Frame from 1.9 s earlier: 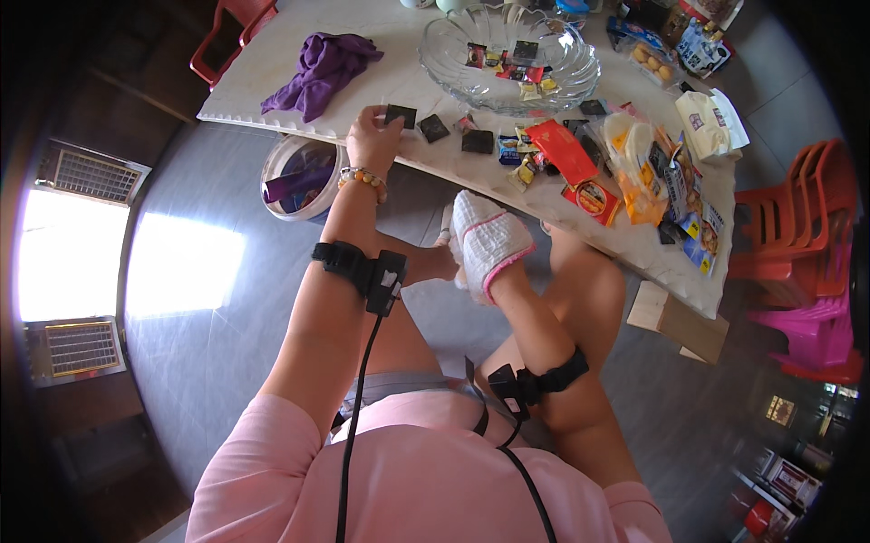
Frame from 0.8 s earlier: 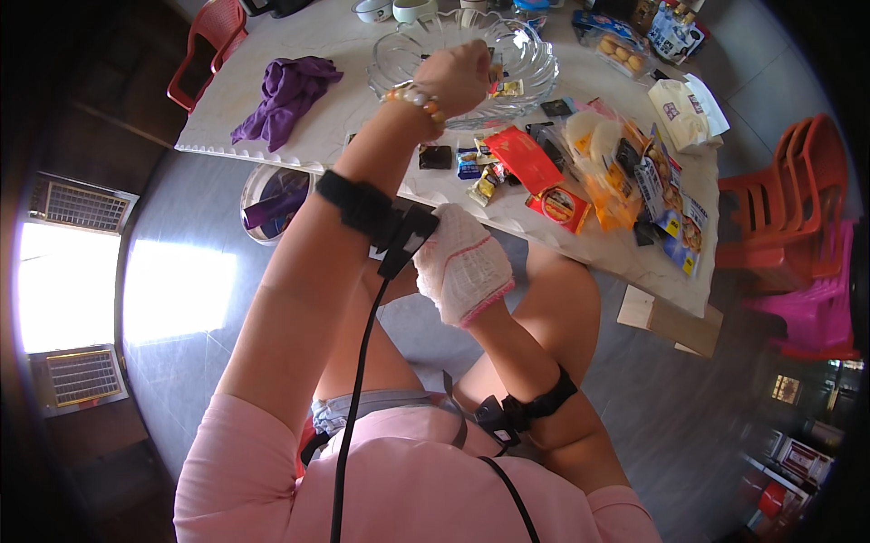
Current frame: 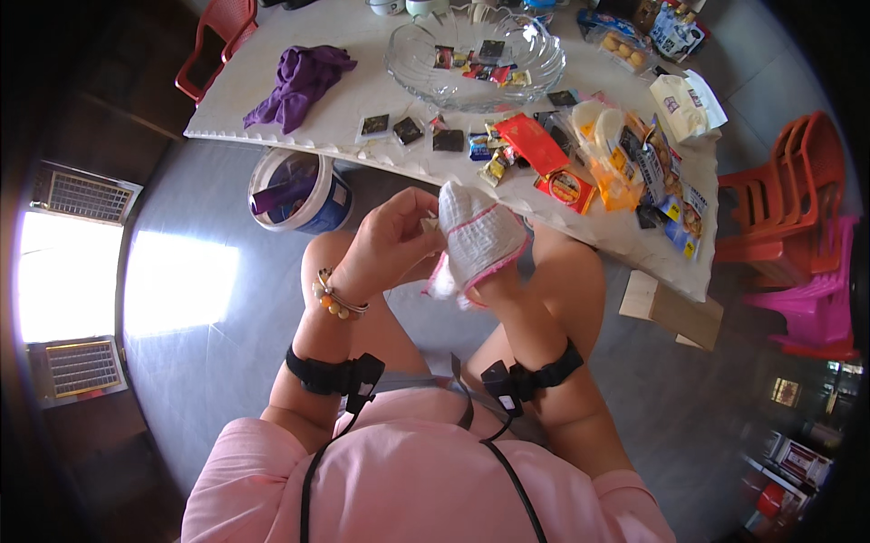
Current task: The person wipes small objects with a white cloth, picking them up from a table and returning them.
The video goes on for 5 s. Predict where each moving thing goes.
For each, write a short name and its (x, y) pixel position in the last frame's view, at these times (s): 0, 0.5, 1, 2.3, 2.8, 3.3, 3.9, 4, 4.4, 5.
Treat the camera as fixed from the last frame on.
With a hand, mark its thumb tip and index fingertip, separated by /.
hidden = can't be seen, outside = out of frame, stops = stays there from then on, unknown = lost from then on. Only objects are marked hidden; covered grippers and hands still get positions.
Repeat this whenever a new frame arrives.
white cloth with pink trim: (476, 238) (492, 226) (487, 235) (470, 237) (468, 241) (476, 240) (484, 231) (472, 239) (480, 234) (483, 237)
yellow wrapped candy: (430, 223) (437, 213) (437, 210) (427, 208) (421, 229) (411, 206) (420, 208) (419, 214) (417, 204) (413, 198)
left hand: (441, 237)/(444, 213) (432, 227)/(434, 203) (439, 220)/(439, 211) (416, 209)/(421, 197) (422, 213)/(427, 194) (420, 213)/(421, 199) (429, 221)/(430, 202) (429, 226)/(431, 207) (426, 219)/(426, 195) (412, 205)/(422, 196)
right hand: (440, 226)/(448, 211) (453, 215)/(463, 189) (446, 220)/(453, 199) (428, 221)/(437, 207) (420, 235)/(422, 215) (446, 203)/(442, 209) (441, 216)/(445, 195) (427, 230)/(430, 213) (434, 220)/(440, 212) (444, 224)/(446, 204)

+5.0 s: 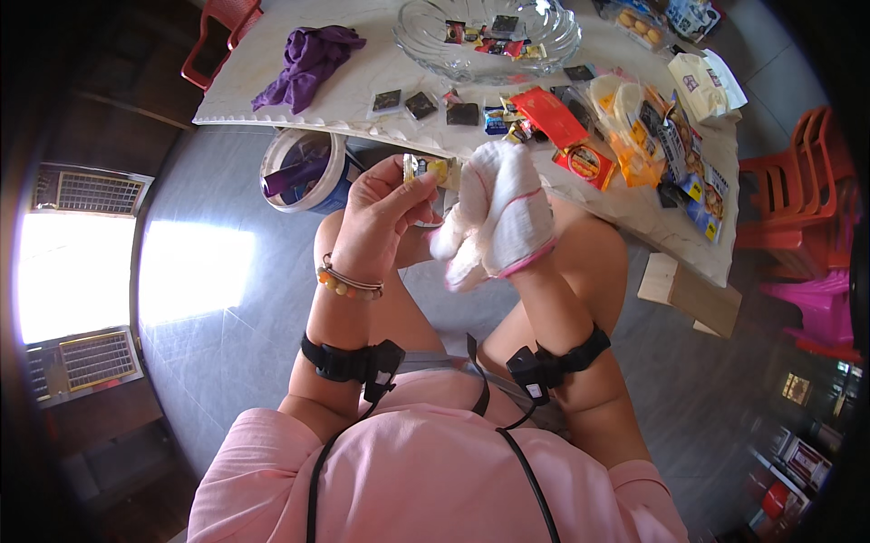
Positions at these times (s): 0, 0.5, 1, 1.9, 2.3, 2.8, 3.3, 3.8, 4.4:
yellow wrapped candy: (426, 170) (422, 166) (450, 188) (432, 187) (439, 180) (453, 193) (427, 188) (452, 179) (422, 99)
left hand: (425, 178)/(436, 169) (415, 168)/(444, 160) (438, 177)/(457, 162) (448, 195)/(448, 177) (447, 190)/(447, 174) (460, 206)/(459, 192) (446, 191)/(448, 179) (443, 186)/(451, 175) (418, 108)/(409, 104)
right hand: (459, 197)/(460, 177) (447, 215)/(445, 189) (444, 197)/(449, 175) (446, 210)/(447, 187) (449, 194)/(451, 181) (455, 205)/(457, 191) (434, 215)/(437, 193) (460, 223)/(469, 207) (492, 231)/(478, 201)

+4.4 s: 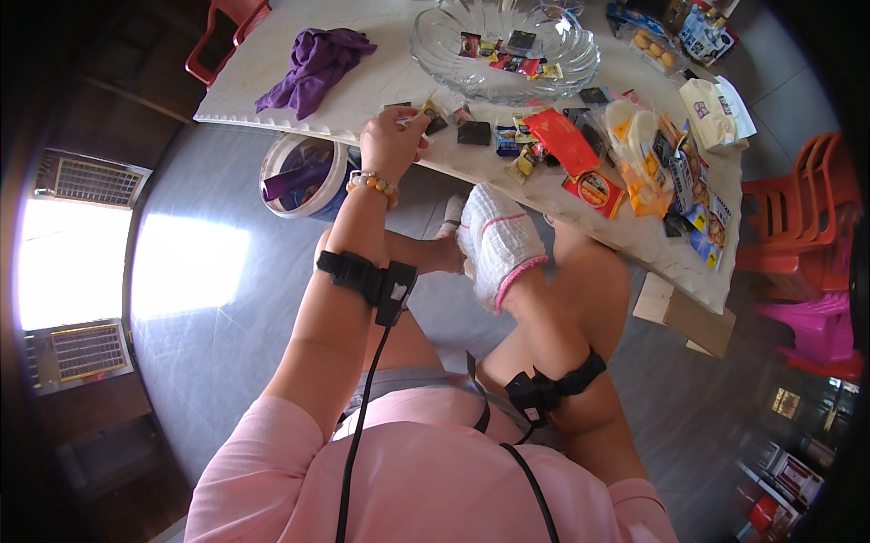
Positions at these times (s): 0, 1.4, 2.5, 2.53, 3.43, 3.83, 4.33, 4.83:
white cloth with pink trim: (499, 244) (497, 242) (509, 229) (509, 227) (516, 233) (510, 228) (512, 234) (518, 238)
yellow wrapped candy: (549, 71) hidden (516, 90) (513, 99) (479, 204) (471, 210) stops
left hand: (424, 122)/(415, 117) (519, 76)/(518, 70) (516, 77)/(509, 81) (509, 78)/(503, 86) (452, 190)/(452, 199) (462, 203)/(462, 210) (492, 213)/(493, 198) (490, 221)/(487, 197)
right hand: (493, 251)/(480, 221) (467, 217)/(474, 211) (487, 205)/(486, 194) (491, 208)/(485, 191) (498, 173)/(484, 194) (477, 208)/(470, 177) (490, 185)/(473, 197) (472, 210)/(470, 208)

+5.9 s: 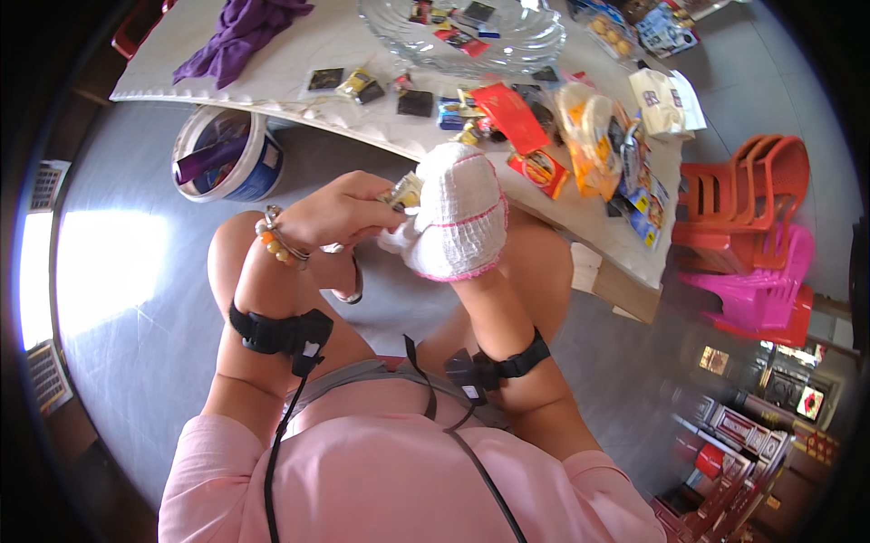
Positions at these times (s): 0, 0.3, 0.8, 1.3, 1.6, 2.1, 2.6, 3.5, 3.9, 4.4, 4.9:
white cloth with pink trim: (457, 213) (439, 219) (454, 221) (472, 207) (466, 207) (463, 208) (464, 203) (456, 208) (466, 210) (453, 207) (455, 203)
yellow wrapped candy: (404, 193) (403, 203) (401, 220) (419, 162) (419, 208) (415, 173) (418, 173) (402, 150) (413, 187) (410, 162) (401, 176)
left hand: (397, 221)/(390, 232) (401, 234)/(386, 247) (418, 178)/(432, 212) (409, 164)/(407, 171) (426, 182)/(424, 186) (425, 181)/(420, 171) (420, 188)/(425, 169) (396, 146)/(408, 152) (420, 173)/(437, 157) (413, 191)/(425, 154) (415, 183)/(421, 184)
right hand: (404, 220)/(414, 194) (394, 214)/(404, 191) (394, 234)/(411, 200) (426, 198)/(449, 170) (416, 204)/(428, 173) (423, 201)/(436, 184) (426, 200)/(434, 180) (419, 188)/(431, 175) (417, 185)/(421, 167) (419, 211)/(417, 190) (412, 201)/(416, 183)

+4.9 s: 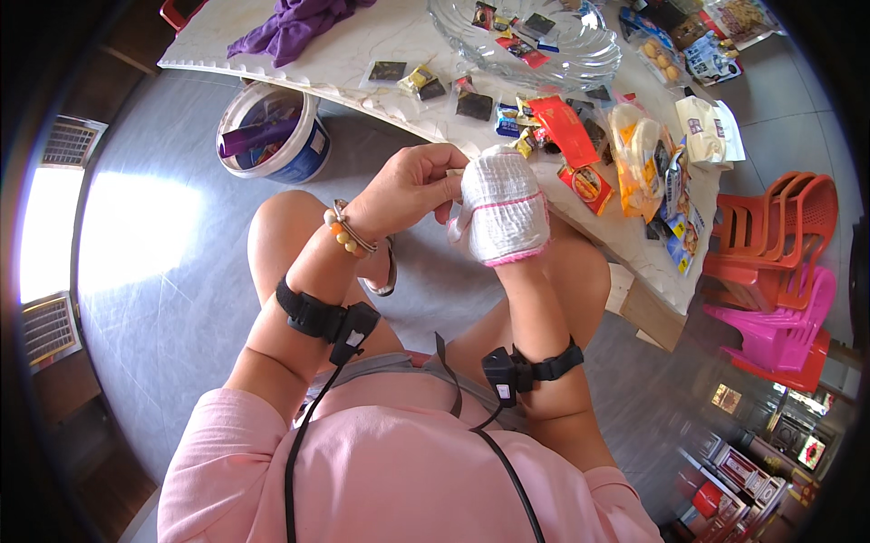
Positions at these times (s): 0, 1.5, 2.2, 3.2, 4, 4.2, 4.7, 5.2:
white cloth with pink trim: (503, 206) (515, 202) (526, 219) (489, 228) (500, 218) (507, 214) (508, 211) (521, 202)
yellow wrapped candy: (455, 174) (476, 164) (412, 100) hidden hidden (383, 62) stops
red and black wrapped candy: (522, 52) hidden hidden (526, 57) (537, 9) (479, 96) (471, 196) (466, 167)
left hand: (469, 182)/(474, 184) (466, 169)/(463, 169) (412, 101)/(411, 102) (509, 48)/(532, 50) (548, 9)/outside (475, 90)/(479, 77) (472, 211)/(495, 186) (456, 185)/(464, 141)
right hand: (461, 200)/(467, 183) (477, 188)/(493, 171) (509, 185)/(530, 174) (443, 235)/(450, 187) (443, 223)/(455, 170) (471, 202)/(483, 160) (457, 211)/(472, 190) (479, 203)/(503, 174)

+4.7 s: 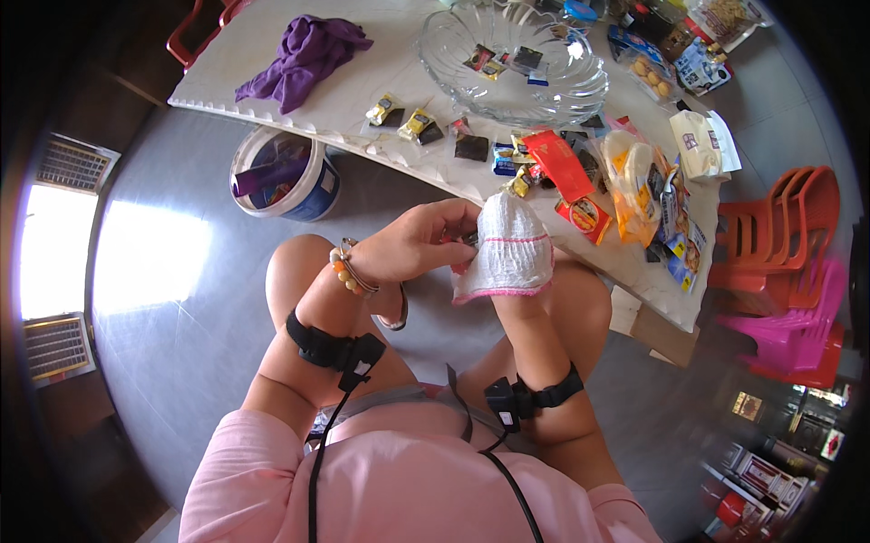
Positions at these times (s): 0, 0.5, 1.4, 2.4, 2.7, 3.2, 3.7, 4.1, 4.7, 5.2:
white cloth with pink trim: (510, 247) (521, 238) (535, 239) (511, 246) (516, 248) (528, 238) (527, 239) (505, 239) (520, 239) (518, 242)
red and black wrapped candy: (470, 239) (466, 211) (458, 219) (450, 186) (470, 233) (478, 225) (470, 235) (461, 237) (456, 211) (478, 240)
left hand: (473, 252)/(494, 226) (457, 228)/(462, 185) (449, 233)/(452, 177) (433, 177)/(458, 192) (476, 231)/(489, 240) (477, 246)/(484, 242) (481, 259)/(490, 249) (470, 241)/(474, 224) (440, 220)/(457, 196) (466, 235)/(489, 216)
right hand: (462, 250)/(474, 229) (482, 241)/(502, 212) (499, 241)/(520, 226) (470, 240)/(483, 208) (461, 254)/(474, 224) (484, 237)/(501, 209) (493, 224)/(503, 204) (467, 236)/(471, 214) (483, 226)/(494, 218) (480, 248)/(492, 227)

